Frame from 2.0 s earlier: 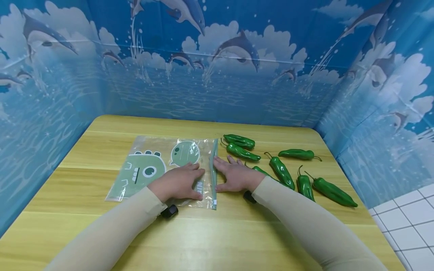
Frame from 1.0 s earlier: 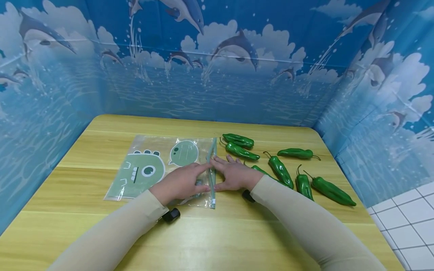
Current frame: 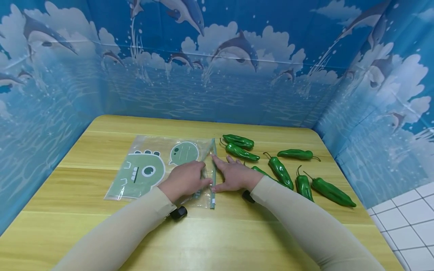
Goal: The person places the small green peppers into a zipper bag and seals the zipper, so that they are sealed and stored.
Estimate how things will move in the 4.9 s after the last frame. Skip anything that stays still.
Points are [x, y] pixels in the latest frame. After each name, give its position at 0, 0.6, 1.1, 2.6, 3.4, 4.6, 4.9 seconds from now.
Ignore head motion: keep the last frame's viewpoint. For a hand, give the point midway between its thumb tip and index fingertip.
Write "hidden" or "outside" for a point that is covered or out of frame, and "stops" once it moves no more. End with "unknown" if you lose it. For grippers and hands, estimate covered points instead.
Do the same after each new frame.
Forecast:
left hand: [214, 173] [217, 174] [216, 174] [206, 171] [207, 174] [207, 180] [204, 179]

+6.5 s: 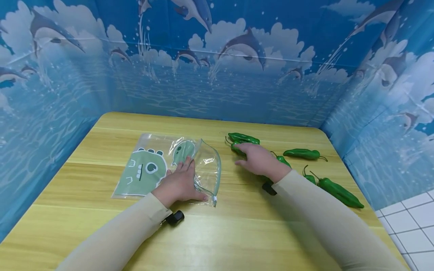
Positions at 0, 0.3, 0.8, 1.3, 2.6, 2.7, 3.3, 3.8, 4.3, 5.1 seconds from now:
small green pepper: [238, 149] [238, 149] [246, 150] [245, 149] [226, 166] [224, 168] [217, 173] [215, 175] stops
right hand: [241, 154] [258, 150] [258, 152] [259, 151] [241, 168] [239, 170] [230, 174] [227, 176] stops

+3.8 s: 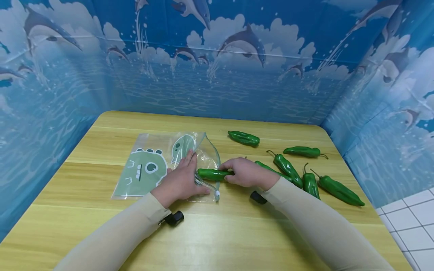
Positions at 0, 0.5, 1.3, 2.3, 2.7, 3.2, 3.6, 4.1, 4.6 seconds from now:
clear zipper bag with green dinosaur print: [172, 166] [170, 166] [169, 164] [166, 164] [166, 163] stops
small green pepper: [214, 175] [212, 175] [210, 175] [207, 176] [206, 176] [205, 175] [203, 176] stops
right hand: [227, 175] [226, 173] [225, 172] [220, 173] [219, 173] [217, 172] stops

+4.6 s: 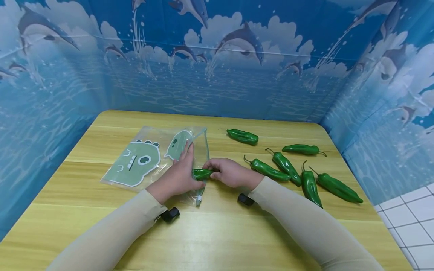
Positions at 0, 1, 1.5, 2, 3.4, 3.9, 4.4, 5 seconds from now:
right hand: [213, 173] [211, 174] [210, 173] [209, 174] [260, 163] [274, 172] [273, 172] [269, 171]

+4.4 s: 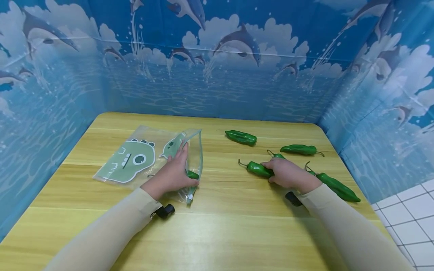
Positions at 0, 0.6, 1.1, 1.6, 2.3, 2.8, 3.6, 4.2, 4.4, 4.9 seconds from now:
small green pepper: [262, 170] [258, 169] [228, 173] [214, 177] [205, 176] [202, 176] [200, 175] [200, 174] [199, 174] [197, 176]
right hand: [271, 172] [267, 171] [238, 174] [225, 178] [218, 175] [214, 174] [211, 175] [210, 173] [209, 173] [205, 175]

